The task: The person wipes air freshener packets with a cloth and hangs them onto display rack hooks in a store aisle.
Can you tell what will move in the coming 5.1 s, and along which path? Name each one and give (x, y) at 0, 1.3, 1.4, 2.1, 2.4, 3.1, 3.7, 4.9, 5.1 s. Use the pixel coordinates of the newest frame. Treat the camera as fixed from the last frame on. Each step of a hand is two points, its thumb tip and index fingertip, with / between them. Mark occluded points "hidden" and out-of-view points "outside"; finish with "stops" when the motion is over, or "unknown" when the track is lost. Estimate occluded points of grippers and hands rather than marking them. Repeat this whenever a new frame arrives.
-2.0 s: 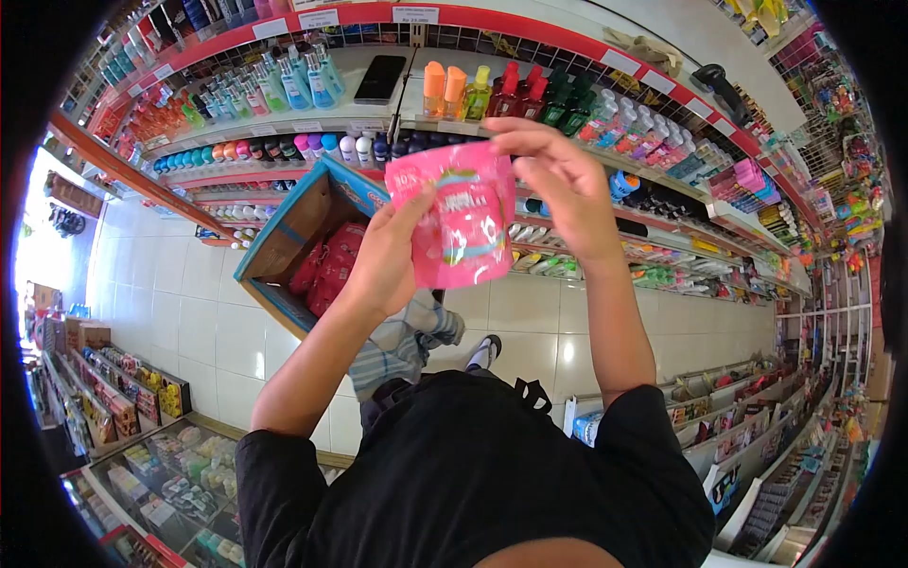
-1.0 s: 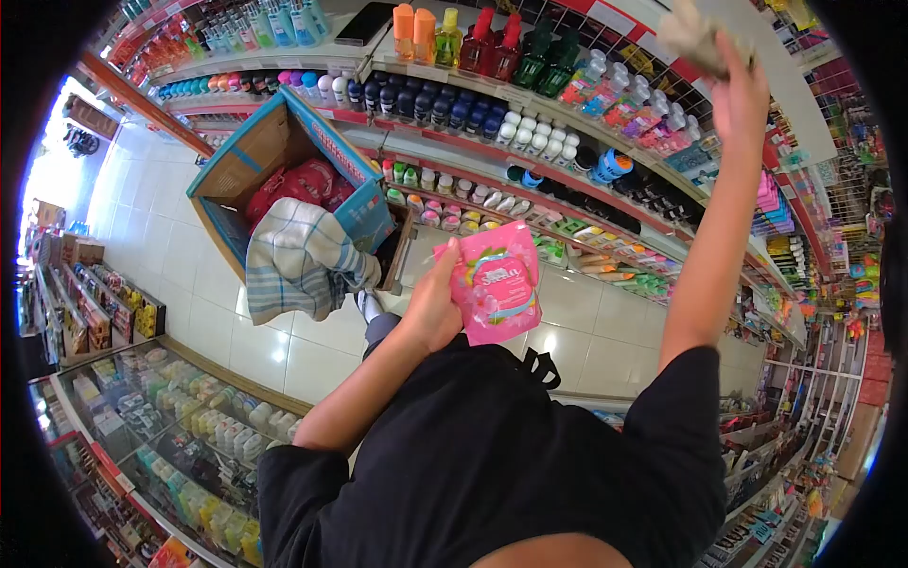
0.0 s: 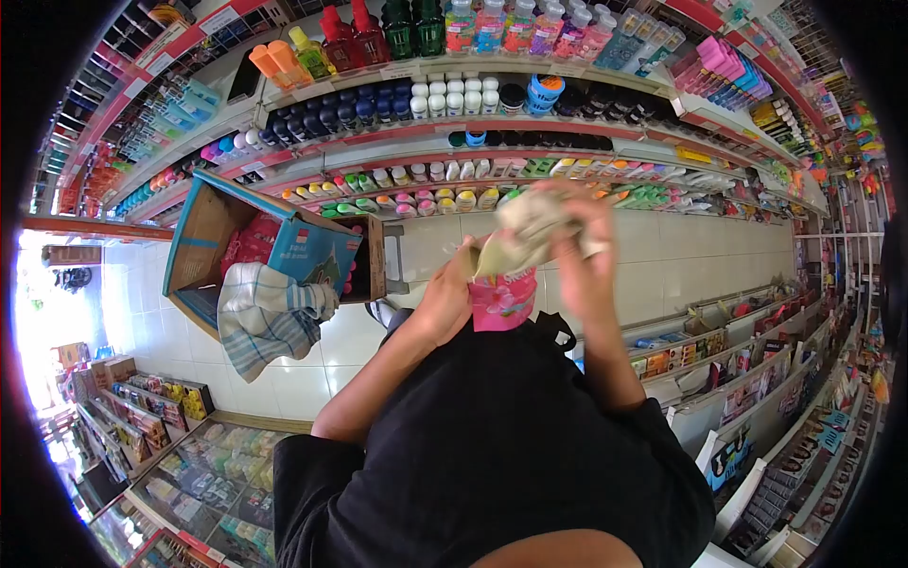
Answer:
pink air freshener packet: (504, 295) (483, 313) (486, 292) (421, 215) (482, 206) (419, 208) (419, 211) (473, 244) (464, 287)
small beige rag: (525, 231) (464, 263) (502, 240) (494, 315) (453, 256) (483, 249) (487, 257) (525, 269) (512, 279)
left hand: (469, 241)/(499, 235) (441, 248)/(467, 242) (434, 243)/(473, 240) (371, 208)/(402, 183) (429, 222)/(463, 216) (361, 194)/(399, 174) (362, 199)/(401, 175) (366, 228)/(434, 183) (455, 279)/(472, 251)
right hand: (538, 236)/(550, 216) (463, 276)/(475, 260) (501, 236)/(512, 228) (506, 301)/(499, 286) (458, 272)/(465, 253) (505, 278)/(485, 268) (507, 278)/(495, 264) (519, 266)/(519, 219) (509, 299)/(500, 262)

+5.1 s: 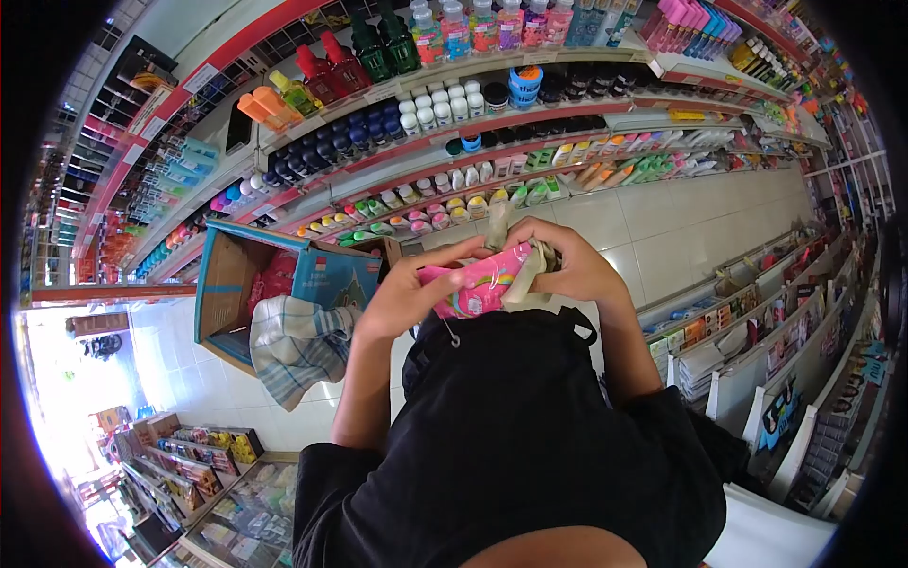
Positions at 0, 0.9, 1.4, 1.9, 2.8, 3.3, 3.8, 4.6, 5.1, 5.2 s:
pink air freshener packet: (478, 281) (360, 352) (315, 391) (314, 388) (315, 366) (308, 365) (355, 393) (408, 372) (475, 344) (473, 327)
small beige rag: (525, 267) (363, 312) (367, 336) (371, 338) (360, 404) (405, 377) (394, 418) (437, 400) (506, 355) (520, 349)
left hand: (467, 273)/(480, 246) (325, 337)/(361, 338) (286, 384)/(320, 365) (281, 364)/(320, 349) (273, 343)/(313, 325) (251, 350)/(294, 319) (326, 382)/(335, 360) (396, 357)/(391, 360) (458, 310)/(454, 315) (454, 297)/(450, 302)
right hand: (525, 286)/(509, 251) (376, 327)/(380, 320) (366, 347)/(363, 340) (360, 336)/(367, 330) (349, 392)/(353, 376) (406, 352)/(408, 339) (375, 425)/(377, 422) (423, 399)/(424, 384) (512, 375)/(482, 348) (530, 371)/(498, 347)

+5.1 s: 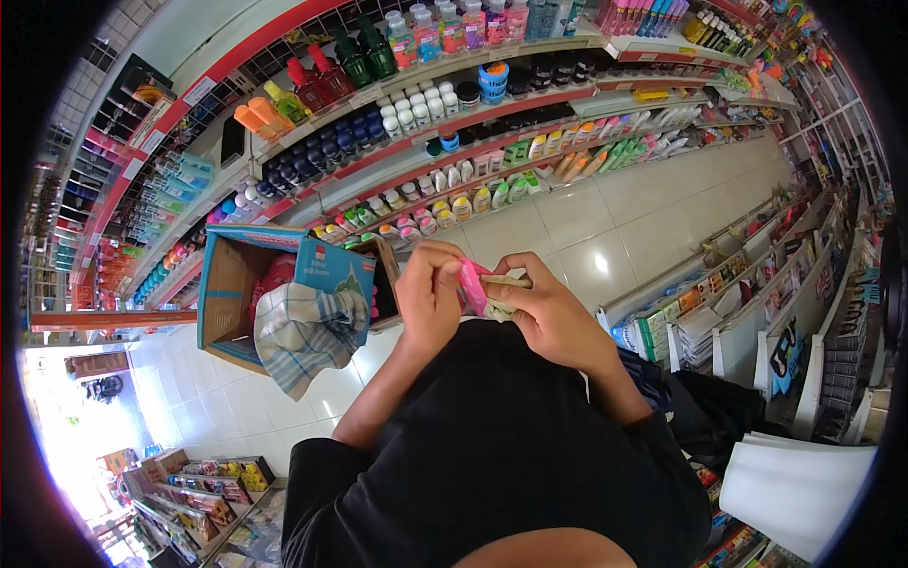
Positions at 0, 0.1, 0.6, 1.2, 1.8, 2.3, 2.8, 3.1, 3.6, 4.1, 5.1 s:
pink air freshener packet: (472, 287) (469, 269) (490, 268) (506, 295) (464, 283) (489, 273) (469, 276) (432, 257) (457, 258) (475, 272) (481, 298)
small beige rag: (504, 295) (516, 292) (527, 277) (542, 291) (549, 270) (544, 271) (493, 266) (485, 276) (466, 293) (476, 287) (483, 263)
left hand: (454, 256)/(450, 262) (448, 242)/(445, 249) (474, 245)/(465, 247) (498, 263)/(495, 263) (423, 289)/(419, 280) (436, 254)/(460, 242) (430, 259)/(459, 249) (373, 261)/(407, 233) (407, 263)/(449, 242) (430, 274)/(475, 256) (437, 272)/(483, 254)
right hand: (513, 318)/(479, 287) (529, 316)/(494, 289) (531, 301)/(505, 268) (537, 300)/(523, 275) (547, 295)/(544, 241) (530, 295)/(530, 295) (495, 289)/(481, 251) (513, 305)/(485, 294) (481, 317)/(474, 306) (483, 288)/(475, 270) (466, 280)/(479, 263)

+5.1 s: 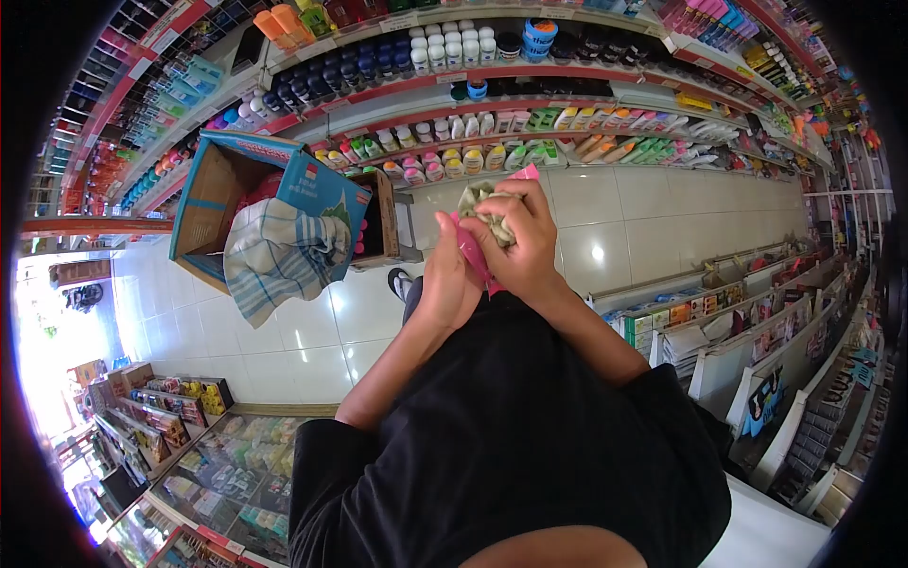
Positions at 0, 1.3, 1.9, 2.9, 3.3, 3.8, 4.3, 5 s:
pink air freshener packet: (477, 251) (490, 199) (459, 198) (476, 181) (455, 168) (460, 167) (456, 180) (456, 169)
small beige rag: (488, 213) (498, 233) (546, 205) (573, 179) (484, 200) (503, 188) (499, 186) (561, 200)
left hand: (434, 212)/(489, 204) (430, 208)/(466, 214) (391, 200)/(438, 177) (458, 211)/(478, 219) (459, 211)/(478, 208) (444, 206)/(468, 234) (419, 192)/(460, 193) (408, 183)/(439, 167)
right hand: (464, 227)/(483, 211) (489, 250)/(507, 238) (513, 220)/(537, 207) (550, 189)/(572, 181) (492, 241)/(481, 209) (501, 225)/(494, 201) (506, 224)/(504, 206) (557, 214)/(551, 188)

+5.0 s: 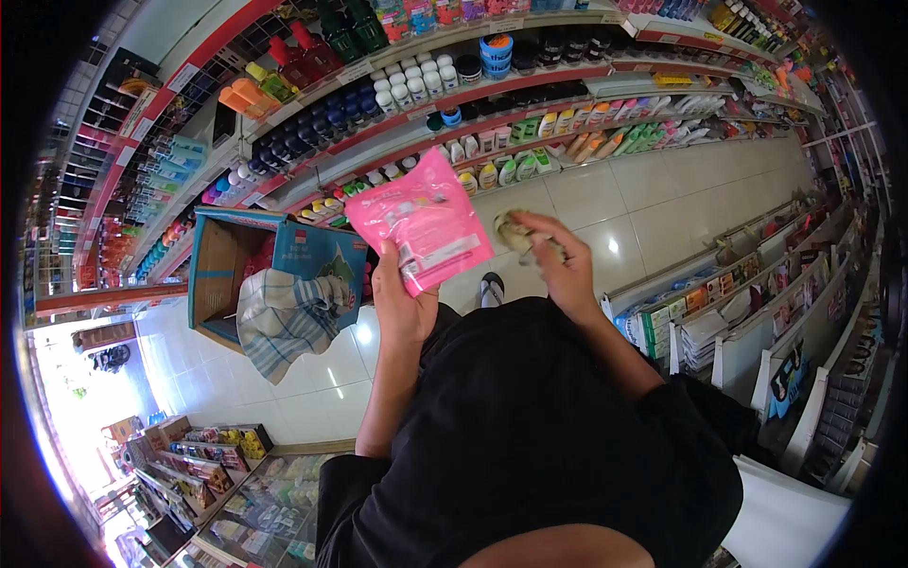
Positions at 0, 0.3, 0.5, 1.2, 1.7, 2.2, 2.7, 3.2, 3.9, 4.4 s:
pink air freshener packet: (421, 222) (439, 218) (422, 221) (437, 198) (315, 242) (233, 288) (204, 309) (231, 223) (266, 205) (253, 214)
small beige rag: (522, 236) (474, 239) (543, 230) (493, 270) outside outside outside outside hidden hidden
blue and white plaid cloth: (289, 319) (289, 319) (289, 319) (289, 319) (289, 319) (289, 319) (265, 326) (215, 300) (262, 285) (259, 276)
left hand: (379, 245)/(406, 222) (417, 231)/(446, 220) (392, 231)/(417, 214) (427, 222)/(454, 216) (305, 272)/(301, 240) (219, 304)/(227, 283) (186, 331)/(189, 312) (233, 289)/(239, 260) (239, 257)/(282, 239) (231, 249)/(259, 226)
right hand: (528, 245)/(519, 219) (501, 262)/(482, 239) (537, 248)/(529, 224) (490, 262)/(476, 243) outside outside (277, 292)/(265, 281) (223, 333)/(202, 295) (262, 263)/(246, 246) (270, 280)/(244, 255)

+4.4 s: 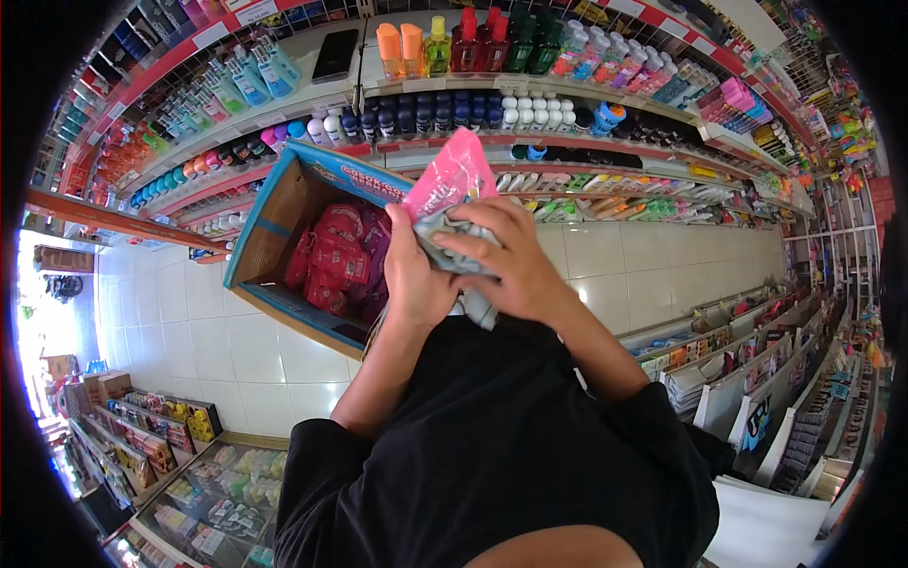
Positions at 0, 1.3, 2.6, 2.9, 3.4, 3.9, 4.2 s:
pink air freshener packet: (453, 180) (496, 169) (444, 218) (459, 211) (517, 224) (602, 231) (606, 251)
blue and white plaid cloth: (463, 256) (488, 240) (478, 286) (484, 280) (574, 293) (641, 296) (663, 296)
left hand: (397, 207)/(451, 197) (446, 214)/(484, 202) (381, 216)/(422, 191) (389, 215)/(435, 194) (446, 195)/(489, 176) (582, 249)/(591, 243) (600, 262)/(604, 271)
right hand: (467, 264)/(452, 225) (482, 206)/(495, 200) (476, 290)/(478, 276) (481, 284)/(477, 269) (568, 231)/(560, 232) (645, 247)/(639, 249) (683, 257)/(672, 253)

